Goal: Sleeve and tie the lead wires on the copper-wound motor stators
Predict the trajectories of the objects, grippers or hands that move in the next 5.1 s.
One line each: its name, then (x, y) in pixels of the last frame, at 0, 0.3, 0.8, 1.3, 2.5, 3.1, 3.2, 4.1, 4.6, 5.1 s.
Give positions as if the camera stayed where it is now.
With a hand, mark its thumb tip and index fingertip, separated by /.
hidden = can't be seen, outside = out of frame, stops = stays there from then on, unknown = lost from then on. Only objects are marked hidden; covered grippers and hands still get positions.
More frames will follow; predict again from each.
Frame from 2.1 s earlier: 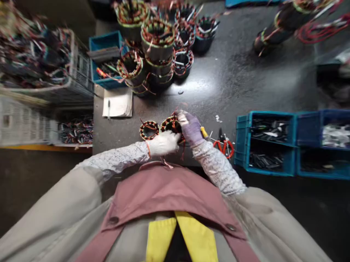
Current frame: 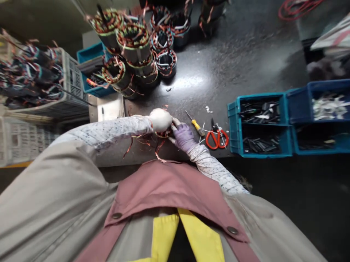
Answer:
copper-wound stator with long leads: (163, 128) (164, 124) (164, 127) (164, 127) (127, 120) stops
left hand: (179, 125)/(173, 126) (168, 136)/(171, 132) (168, 135)/(167, 133) (171, 131)/(168, 137) (137, 135)/(137, 133) (139, 137)/(139, 136) (142, 138)/(145, 136) (173, 123)/(168, 127) (166, 134)/(167, 132) (176, 136)/(174, 137)
right hand: (170, 138)/(171, 124) (170, 138)/(169, 125) (171, 139)/(169, 127) (169, 138)/(168, 128) (179, 127)/(179, 125) (174, 124)/(172, 121) (177, 125)/(176, 119) (176, 135)/(173, 131) (174, 129)/(172, 129) (179, 135)/(177, 135)

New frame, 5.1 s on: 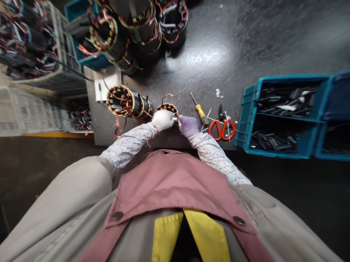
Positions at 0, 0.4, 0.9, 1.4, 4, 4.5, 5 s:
copper-wound stator with short leads: (167, 114) (168, 121) (163, 121) stops
left hand: (174, 122)/(172, 123) (170, 122)/(172, 125) (166, 136)/(167, 137) (180, 182)/(177, 174) (212, 116)/(210, 108) (218, 121)/(225, 121) (205, 128)/(214, 116)
right hand: (179, 122)/(177, 121) (183, 122)/(180, 119) (166, 96)/(166, 97) (173, 175)/(175, 155) outside outside unknown

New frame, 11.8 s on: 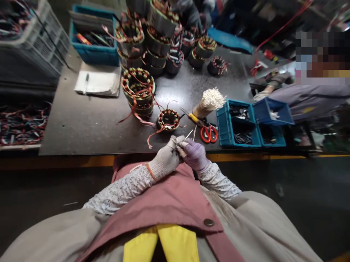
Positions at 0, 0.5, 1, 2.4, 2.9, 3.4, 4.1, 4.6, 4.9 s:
copper-wound stator with short leads: (168, 120) (173, 122) (177, 126) (173, 122) stops
white cable tie: (188, 135) (193, 154) (190, 150) (195, 139) (189, 141) (183, 144) (183, 144) (181, 132) (178, 130)
left hand: (182, 137)/(187, 140) (170, 130)/(175, 126) (150, 153)/(149, 147) (171, 133)/(172, 124) (172, 134)/(171, 127) (173, 134)/(176, 126) (173, 133)/(175, 124) (170, 132)/(171, 119) (174, 133)/(174, 122)
right hand: (177, 147)/(178, 145) (196, 145)/(196, 140) (186, 140)/(183, 134) (196, 153)/(194, 149) (187, 157)/(185, 153) (188, 161)/(186, 158) (187, 161)/(186, 158) (177, 141)/(176, 138) (178, 139)/(178, 138)

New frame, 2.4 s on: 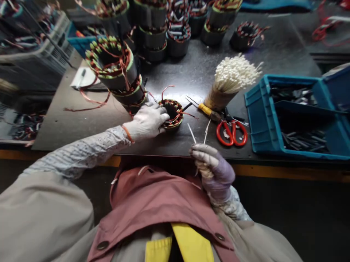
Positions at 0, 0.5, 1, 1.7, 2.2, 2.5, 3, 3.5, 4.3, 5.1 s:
white cable tie: (192, 135) (186, 140) (177, 144) (177, 145) (174, 125) (170, 123) (171, 134) (172, 142) (173, 154) (204, 141)
left hand: (166, 129)/(169, 118) (168, 131)/(169, 122) (168, 131)/(174, 120) (169, 130)/(173, 118) (164, 129)/(166, 110) (169, 130)/(170, 114) (171, 129)/(177, 127) (172, 132)/(177, 126) (157, 144)/(155, 125) (162, 130)/(169, 133)
right hand: (197, 160)/(192, 154) (185, 165)/(178, 159) (186, 172)/(179, 168) (187, 173)/(181, 167) (172, 141)/(171, 136) (173, 137)/(174, 136) (172, 139)/(170, 140) (173, 134)/(176, 136) (169, 141)/(168, 130) (180, 135)/(173, 133)

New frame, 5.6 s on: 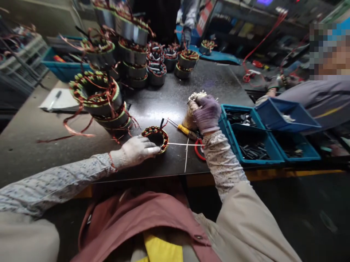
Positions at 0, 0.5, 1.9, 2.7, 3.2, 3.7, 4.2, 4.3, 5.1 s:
white cable tie: hidden (182, 150) (164, 153) (162, 157) (174, 151) (190, 143) stops
white cable tie: hidden hidden hidden hidden hidden hidden (196, 125) (181, 148) (164, 168)
left hand: (154, 153)/(160, 150) (156, 153)/(163, 142) (156, 148)/(157, 134) (159, 151)/(164, 151) (155, 151)/(162, 151) (147, 151)/(157, 150) (156, 154)/(163, 150) (154, 153)/(162, 150) (159, 153)/(164, 143)
right hand: (188, 101)/(191, 101) (196, 172)/(180, 164) (162, 158)/(163, 152) (158, 151)/(160, 151) (167, 138)/(162, 147) (187, 112)/(190, 110) (224, 128)/(209, 122) (196, 164)/(187, 158) (170, 190)/(166, 186)

